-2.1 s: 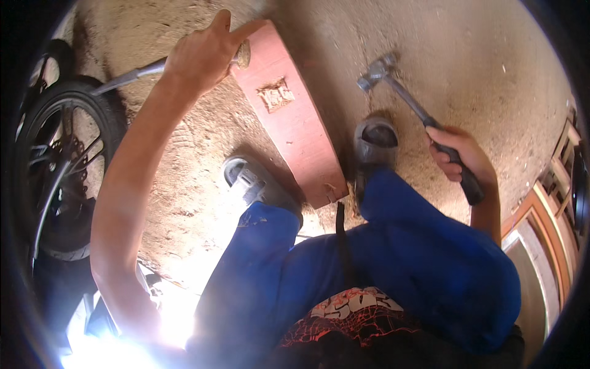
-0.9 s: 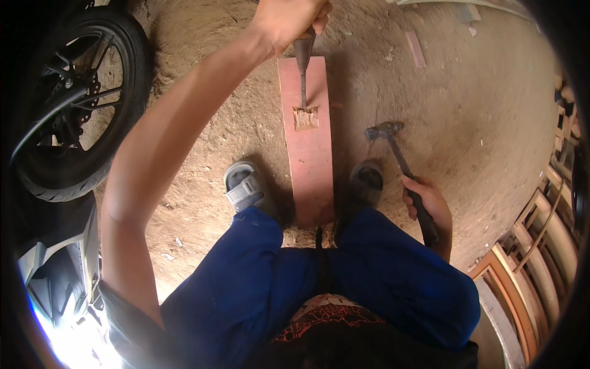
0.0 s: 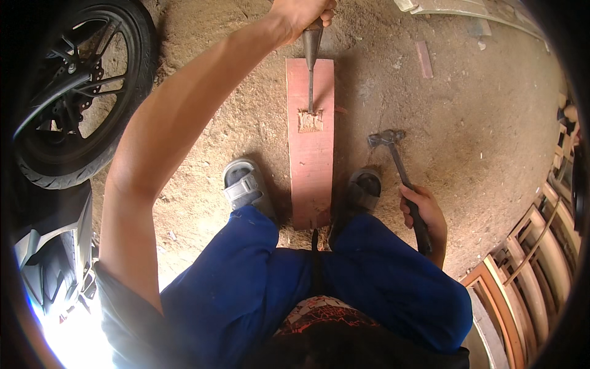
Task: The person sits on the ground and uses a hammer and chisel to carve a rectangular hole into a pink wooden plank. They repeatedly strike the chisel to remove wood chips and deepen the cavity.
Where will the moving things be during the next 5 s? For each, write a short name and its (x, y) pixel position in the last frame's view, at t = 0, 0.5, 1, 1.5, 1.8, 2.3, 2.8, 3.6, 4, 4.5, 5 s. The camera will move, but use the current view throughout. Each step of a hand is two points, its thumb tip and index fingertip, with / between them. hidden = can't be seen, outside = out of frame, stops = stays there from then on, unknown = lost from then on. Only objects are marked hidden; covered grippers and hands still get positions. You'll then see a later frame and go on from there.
wooden-handled chisel: (313, 42) (308, 37) (314, 40) (316, 44) (315, 36) (320, 50) (318, 54) (320, 60) (321, 64) (321, 70) (322, 69)
left hand: outside outside outside outside/(342, 2) outside outside/(362, 7) outside/(364, 7) (370, 4)/(363, 14) (375, 13)/(367, 18) stops

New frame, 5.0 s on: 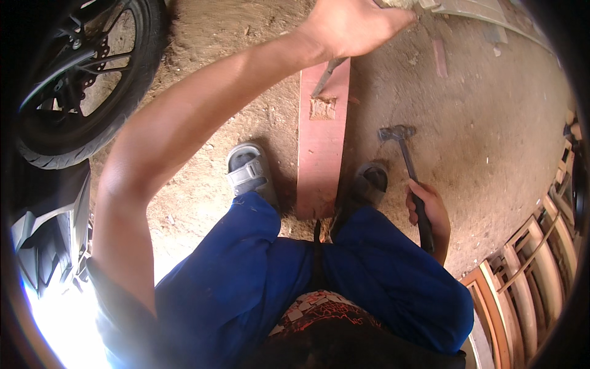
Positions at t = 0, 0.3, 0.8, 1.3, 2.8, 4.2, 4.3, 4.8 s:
ball-peen hammer with black grip: (413, 180) (413, 176) (531, 111) hidden (509, 80) (401, 175) stops
wooden-handled chisel: (346, 55) (351, 48) (352, 55) (354, 55) (338, 44) (310, 37) (314, 34) (324, 35)
left hand: (409, 10)/(399, 13) (411, 32)/(410, 16) (401, 31)/(396, 21) (409, 31)/(404, 18) (377, 7)/(375, 12) outside outside outside
right hand: (413, 181)/(410, 193) (411, 176)/(410, 188) (525, 141)/(513, 155) unknown

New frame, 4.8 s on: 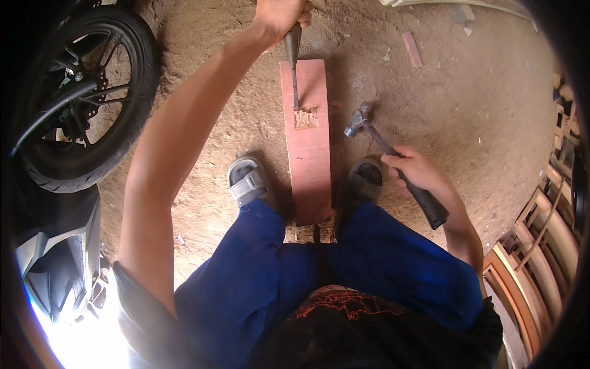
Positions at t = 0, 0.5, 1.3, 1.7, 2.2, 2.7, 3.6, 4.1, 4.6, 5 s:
ball-peen hammer with black grip: (393, 156) (475, 25) outside outside outside (424, 7) (436, 29) (423, 94) (408, 150) (407, 154)
wooden-handled chisel: (292, 43) (308, 45) (304, 53) (300, 54) (295, 60) (308, 65) (301, 76) (283, 77) (269, 102) (249, 176)
left hand: outside (344, 3)/(329, 18) (333, 11)/(320, 23) (324, 12)/(314, 24) (322, 11)/(312, 19) (327, 19)/(318, 28) (319, 32)/(308, 38) (293, 26)/(286, 34) (316, 80)/(312, 86) (271, 179)/(291, 139)
right hand: (386, 156)/(389, 164) (465, 2)/outside outside outside outside outside/(375, 0) outside/(370, 7) (411, 85)/(410, 93) (397, 146)/(399, 152) (397, 152)/(400, 157)

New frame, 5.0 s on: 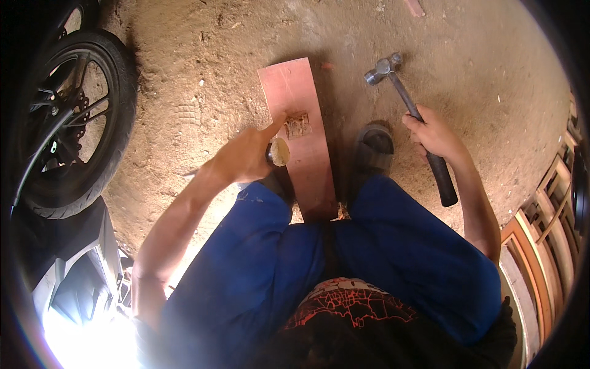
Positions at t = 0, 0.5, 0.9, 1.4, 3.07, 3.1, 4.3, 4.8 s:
ball-peen hammer with black grip: (418, 120) (421, 115) (425, 113) (425, 114) (422, 115) (422, 114) (424, 116) (448, 80)
wooden-handled chisel: (242, 161) (252, 147) (252, 150) (254, 140) (256, 68) (257, 70) (290, 43) (279, 46)
left hand: (265, 162)/(283, 115) (280, 152)/(285, 119) (277, 155)/(282, 140) (276, 138)/(282, 119) outside/(248, 26) (266, 1)/(250, 27) outside outside
right hand: (407, 118)/(410, 124) (409, 113)/(416, 120) (411, 111)/(417, 119) (409, 111)/(417, 119) (409, 111)/(418, 120) (409, 111)/(418, 121) (411, 111)/(410, 111) (444, 79)/(430, 67)

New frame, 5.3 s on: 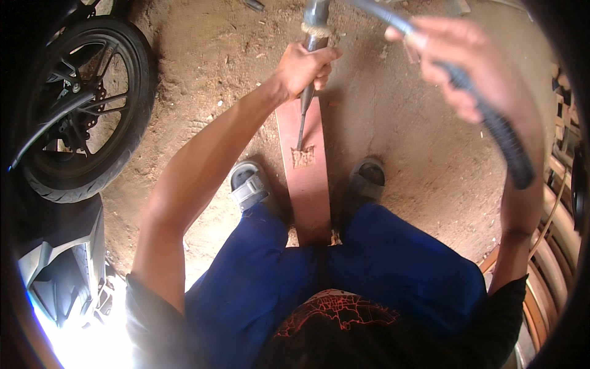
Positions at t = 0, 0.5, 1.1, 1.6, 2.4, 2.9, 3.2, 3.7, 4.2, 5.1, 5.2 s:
ball-peen hammer with black grip: (438, 60) (467, 50) (492, 66) (474, 74) (384, 144) stops
wooden-handled chisel: (309, 88) (304, 88) (305, 91) (299, 91) (242, 187) (256, 191) (268, 169) (265, 179) (261, 179) (266, 171) (259, 154)
left hand: (343, 55)/(326, 66) (336, 51)/(321, 59) (336, 55)/(316, 63) (325, 56)/(316, 64) (269, 196)/(291, 151) (273, 194)/(288, 151) (283, 174)/(291, 150) (280, 189)/(290, 171) (278, 178)/(292, 158) (278, 172)/(285, 160) (276, 157)/(276, 145)
right hand: (424, 32)/(400, 30) (410, 2)/(397, 8) (415, 17)/(407, 25) (416, 29)/(410, 39) (384, 148)/(385, 134) (381, 147)/(382, 143) stops

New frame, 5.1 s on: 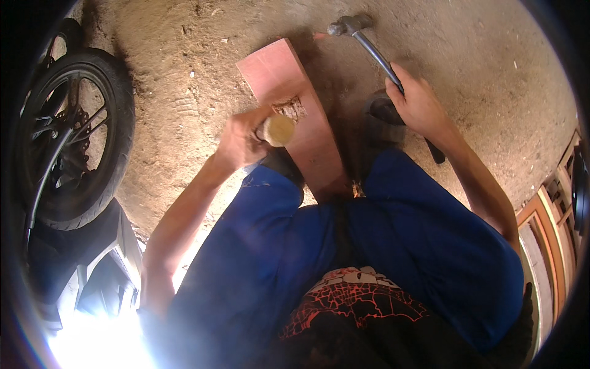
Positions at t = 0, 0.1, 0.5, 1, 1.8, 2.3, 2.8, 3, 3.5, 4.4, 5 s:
ball-peen hammer with black grip: (394, 79) (394, 80) (396, 81) (397, 79) (401, 73) (404, 70) (422, 66) (465, 6) outside outside hidden
wooden-handled chisel: (258, 133) (241, 118) (165, 68) (237, 60) (242, 53) (247, 44) (261, 35) stops
left hand: (273, 129)/(275, 116) (262, 115)/(258, 103) (125, 19)/(135, 44) outside/(223, 11) outside/(231, 7) outside outside outside outside/(272, 0) outside/(260, 3) outside
right hand: (391, 82)/(393, 77) (390, 82)/(392, 75) (390, 82)/(395, 78) (391, 83)/(391, 72) (392, 83)/(397, 80) (395, 80)/(395, 76) (416, 64)/(411, 64) (468, 2)/(435, 2) unknown

